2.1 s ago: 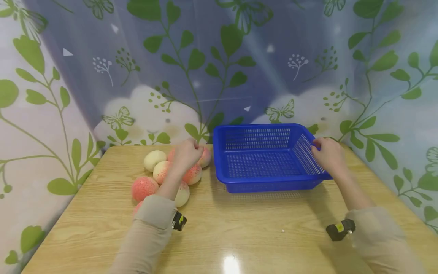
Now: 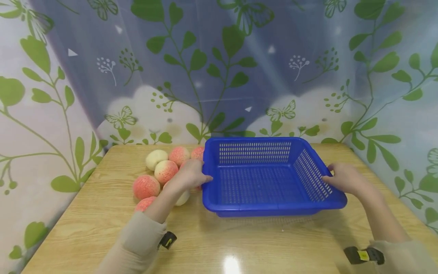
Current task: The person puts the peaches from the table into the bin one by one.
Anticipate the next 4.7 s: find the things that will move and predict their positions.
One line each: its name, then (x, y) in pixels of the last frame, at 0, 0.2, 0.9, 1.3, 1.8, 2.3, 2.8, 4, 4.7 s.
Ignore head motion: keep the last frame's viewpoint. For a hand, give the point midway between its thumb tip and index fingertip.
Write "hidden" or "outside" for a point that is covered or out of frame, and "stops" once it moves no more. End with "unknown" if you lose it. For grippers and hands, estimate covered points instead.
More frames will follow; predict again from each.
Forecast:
blue plastic basket: (267, 177) (266, 180) (261, 187) stops
pink and cream peach: (146, 187) (146, 187) (146, 187) (146, 187) (146, 187) (146, 187) (146, 187) (142, 180) (172, 148)
left hand: (209, 170) (208, 175) (200, 180) (197, 185) (195, 179) (178, 173) (147, 174) (148, 175) (177, 144)
right hand: (320, 174) (321, 178) (318, 187) (316, 188) (309, 176) stops

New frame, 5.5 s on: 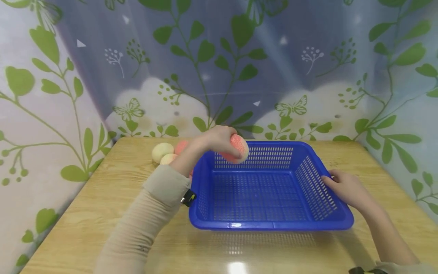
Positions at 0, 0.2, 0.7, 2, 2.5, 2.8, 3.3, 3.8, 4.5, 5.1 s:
pink and cream peach: (235, 148) (237, 153) (246, 157) (288, 173) stops
left hand: (237, 146) (240, 149) (248, 157) (289, 170) (292, 166) (291, 166) (293, 163) (270, 139) (193, 125) (173, 149)

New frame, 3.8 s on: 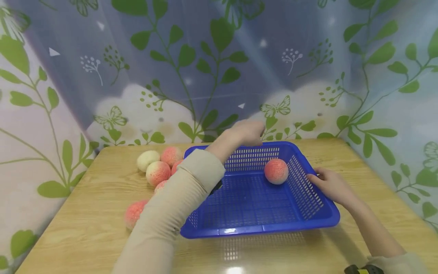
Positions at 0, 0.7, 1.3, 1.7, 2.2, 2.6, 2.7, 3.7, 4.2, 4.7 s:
pink and cream peach: (162, 188) (162, 188) (162, 188) (162, 188) (162, 188) (166, 195) (166, 195) (168, 196) (166, 189) (165, 157)
left hand: (255, 141) (177, 131) (158, 156) (161, 167) (174, 184) (173, 186) (173, 185) (178, 189) (175, 185) (174, 152)

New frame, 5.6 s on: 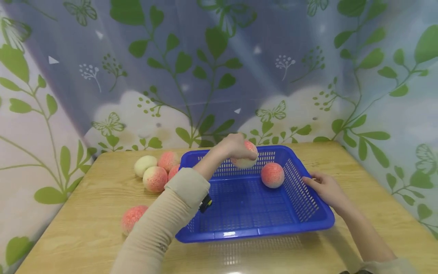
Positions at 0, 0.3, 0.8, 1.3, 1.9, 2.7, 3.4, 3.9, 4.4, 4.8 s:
pink and cream peach: (244, 155) (246, 159) (246, 175) (248, 179) (249, 182) (251, 178) stops
left hand: (247, 150) (250, 156) (250, 169) (254, 177) (254, 175) (249, 178) (249, 176) (223, 150) (174, 149) (154, 159)

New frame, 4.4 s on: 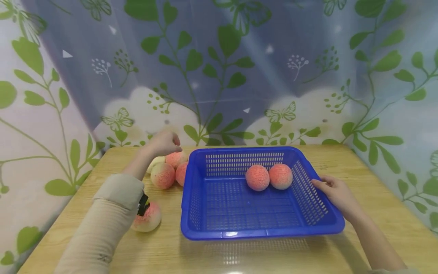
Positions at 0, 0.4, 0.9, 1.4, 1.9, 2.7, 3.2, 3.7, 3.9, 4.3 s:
pink and cream peach: (146, 217) (146, 217) (146, 217) (146, 217) (144, 216) (144, 210) (156, 190) (167, 174) (173, 168) (186, 162)
left hand: (182, 147) (162, 156) (148, 171) (153, 193) (152, 207) (154, 202) (163, 186) (173, 168) (179, 164) (192, 159)

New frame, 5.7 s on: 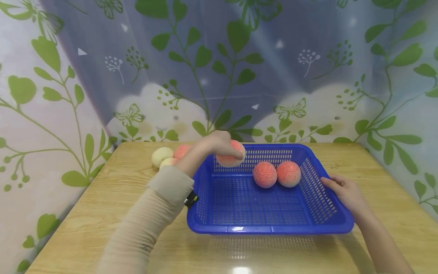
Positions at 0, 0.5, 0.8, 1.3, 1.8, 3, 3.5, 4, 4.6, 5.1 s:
pink and cream peach: (231, 154) (239, 157) (241, 165) (242, 171) (240, 173) stops
left hand: (234, 153) (243, 154) (248, 157) (249, 161) (248, 162) (247, 163) (245, 170) stops

